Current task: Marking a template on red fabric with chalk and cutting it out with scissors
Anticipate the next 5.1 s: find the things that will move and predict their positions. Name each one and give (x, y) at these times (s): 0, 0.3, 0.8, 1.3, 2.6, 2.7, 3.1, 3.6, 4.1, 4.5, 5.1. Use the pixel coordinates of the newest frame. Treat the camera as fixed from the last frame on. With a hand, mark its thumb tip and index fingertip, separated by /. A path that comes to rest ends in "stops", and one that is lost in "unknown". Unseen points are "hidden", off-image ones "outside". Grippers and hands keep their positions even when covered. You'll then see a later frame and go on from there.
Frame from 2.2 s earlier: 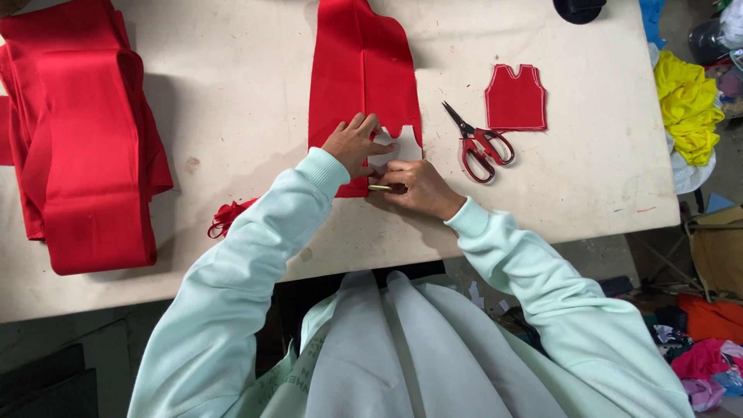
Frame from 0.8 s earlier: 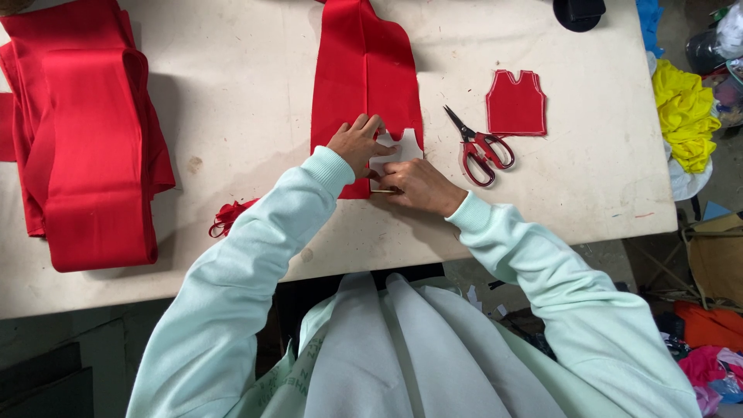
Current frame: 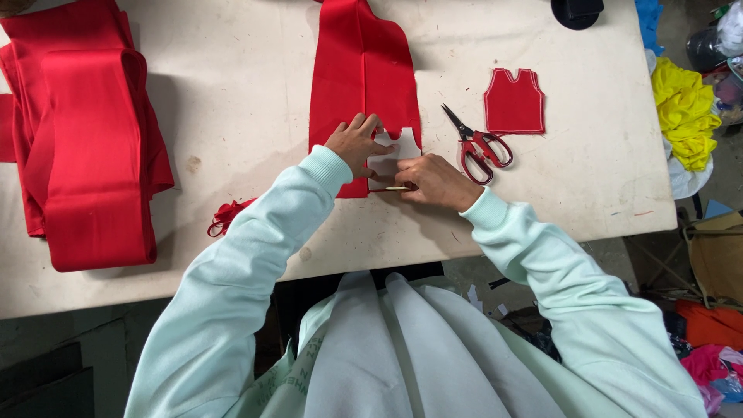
yellow tailor's chalk: (397, 188) (402, 188) (411, 187) (420, 186) (433, 179) (433, 179) (431, 181) (438, 152) (397, 124) (370, 179) (365, 187)
left hand: (372, 173)/(390, 151) (372, 173)/(392, 150) (373, 174)/(390, 151) (372, 174)/(391, 151) (374, 174)/(391, 150) (373, 175)/(391, 150) (373, 175)/(391, 150) (381, 176)/(390, 153) (398, 184)/(396, 169) (432, 212)/(401, 186) (435, 215)/(401, 185)
right hand: (399, 196)/(402, 190) (405, 193)/(409, 191) (416, 193)/(419, 189) (427, 190)/(429, 190) (429, 192)/(429, 181) (427, 193)/(428, 182) (425, 196)/(429, 188) (435, 162)/(433, 155) (395, 133)/(393, 125) (373, 173)/(367, 180) (370, 183)/(366, 189)

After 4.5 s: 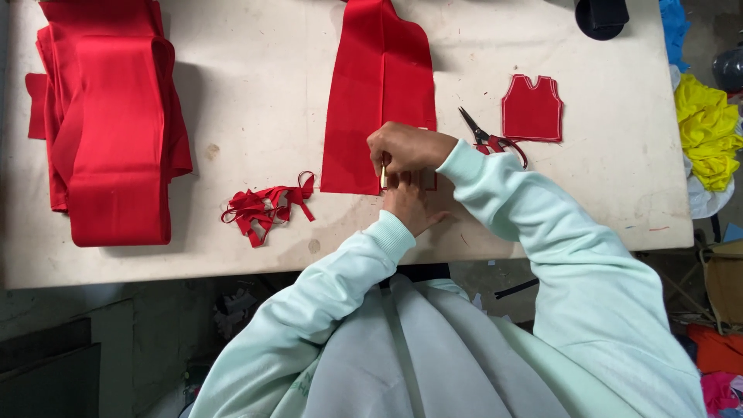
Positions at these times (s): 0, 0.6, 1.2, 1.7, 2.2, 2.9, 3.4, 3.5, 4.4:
yellow tailor's chalk: (384, 176) (379, 184) (378, 181) (378, 177) (379, 168) (378, 157) (379, 151) (379, 150) (381, 144)
left hand: (444, 214)/(414, 186) (447, 216)/(414, 185) (444, 214)/(414, 183) (446, 214)/(414, 180) (448, 213)/(416, 174) (446, 212)/(417, 170) stops
right hand: (387, 170)/(381, 177) (384, 180)/(379, 187) (383, 175)/(379, 182) (383, 168)/(379, 174) (383, 161)/(380, 167) (383, 151)/(383, 153) (385, 148)/(384, 149) (385, 146)/(384, 147) (387, 135)/(386, 141)

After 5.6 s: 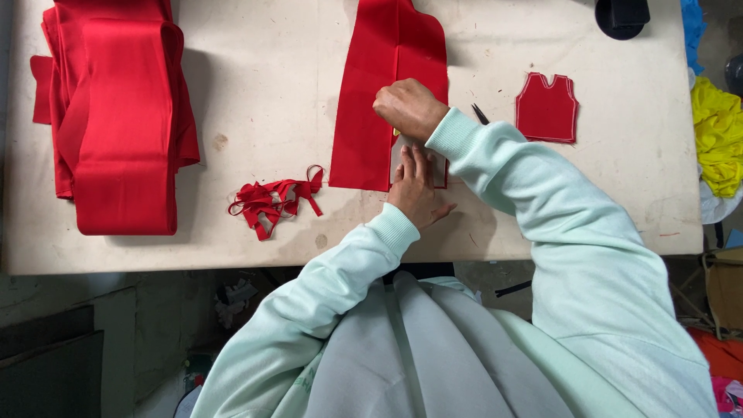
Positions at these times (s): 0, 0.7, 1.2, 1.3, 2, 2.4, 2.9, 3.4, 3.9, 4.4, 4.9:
long red fabric strip: (392, 88) (392, 88) (392, 88) (392, 88) (392, 88) (392, 88) (392, 88) (392, 88) (395, 91) (386, 117) (387, 117)
grey vest-shaped template: (419, 153) (419, 153) (419, 153) (419, 153) (426, 144) (447, 188) (453, 222) (451, 225) (550, 130) (543, 121) (546, 117)
yellow tailor's chalk: (396, 131) (399, 122) (407, 117) (409, 117) (420, 90) (457, 99) (469, 111) stops
red-handled scissors: (481, 116) (481, 116) (481, 116) (481, 116) (481, 116) (481, 116) (481, 116) (481, 116) (481, 116) (481, 116) (501, 149)
left hand: (455, 206)/(428, 157) (456, 206)/(431, 155) (455, 205)/(431, 155) (455, 205)/(431, 154) (443, 197)/(431, 154) (438, 234)/(448, 202) (438, 245)/(441, 223) (363, 158)/(331, 112) (361, 157)/(367, 128) (363, 185)/(366, 164) (368, 188)/(368, 163)
right hand: (389, 104)/(392, 116) (412, 101)/(408, 111) (422, 116)/(419, 110) (424, 118)/(420, 111) (422, 102)/(430, 103) (449, 109)/(459, 83) (458, 171)/(468, 155) (441, 237)/(457, 206) (570, 106)/(585, 93) (571, 113)/(572, 98) (495, 177)/(515, 157)

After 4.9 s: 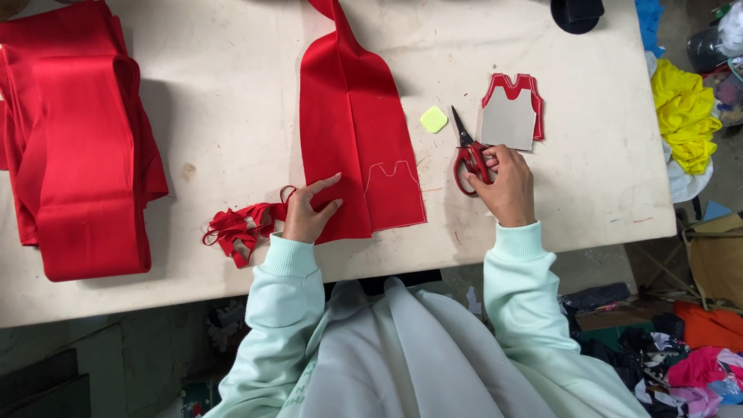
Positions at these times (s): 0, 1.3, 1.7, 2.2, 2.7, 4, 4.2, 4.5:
red-handled scissors: (469, 151) (405, 279) (389, 275) (389, 265) (392, 259) stops
left hand: (341, 202)/(339, 176) (354, 248)/(306, 214) (361, 223)/(349, 203) (367, 224)/(353, 203) (378, 221)/(363, 199) (375, 233)/(360, 213) (372, 233)/(357, 212) (371, 232)/(355, 210)
right hand: (468, 179)/(484, 157) (429, 293)/(399, 280) (393, 303)/(381, 276) (383, 296)/(379, 260) (388, 301)/(380, 253) (397, 280)/(384, 254) (397, 283)/(388, 255) (398, 284)/(383, 260)

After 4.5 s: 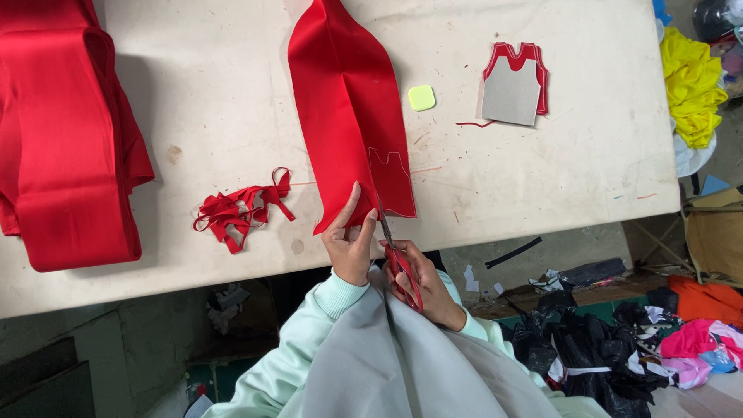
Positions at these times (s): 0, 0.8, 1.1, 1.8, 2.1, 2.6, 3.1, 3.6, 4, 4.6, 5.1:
red-handled scissors: (394, 253) (395, 251) (394, 250) (394, 249) (393, 249) (393, 249) (393, 248) (392, 249) (394, 239) (405, 233) (389, 244)
left hand: (368, 218)/(351, 196) (369, 220)/(350, 196) (369, 220)/(348, 197) (367, 220)/(345, 195) (368, 220)/(344, 196) (366, 220)/(341, 194) (363, 219)/(337, 192) (359, 217)/(331, 189) (358, 219)/(327, 191) (349, 172)/(349, 152) (342, 183)/(349, 157)
right hand: (397, 272)/(381, 247) (398, 268)/(382, 247) (397, 267)/(382, 248) (398, 263)/(380, 249) (397, 263)/(382, 249) (395, 262)/(382, 249) (395, 259)/(381, 251) (394, 259)/(381, 252) (398, 250)/(383, 243) (407, 244)/(396, 239) (396, 249)/(381, 252)

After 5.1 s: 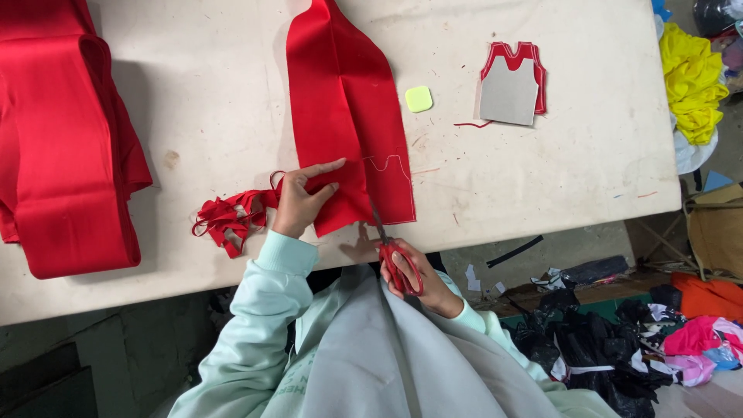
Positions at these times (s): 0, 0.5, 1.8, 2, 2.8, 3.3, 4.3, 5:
long red fabric strip: (347, 120) (343, 118) (357, 112) stops
red-handled scissors: (387, 246) (426, 180) (435, 190) (443, 228) (413, 223) stops
left hand: (339, 185)/(345, 159) (318, 185)/(327, 161) (370, 188)/(366, 158) stops
right hand: (394, 251)/(379, 254) (408, 191)/(430, 167) (436, 168)/(421, 215) (433, 229)/(433, 244) (417, 211)/(409, 239) (415, 208)/(406, 236) (412, 217)/(403, 237) (409, 220)/(406, 240)

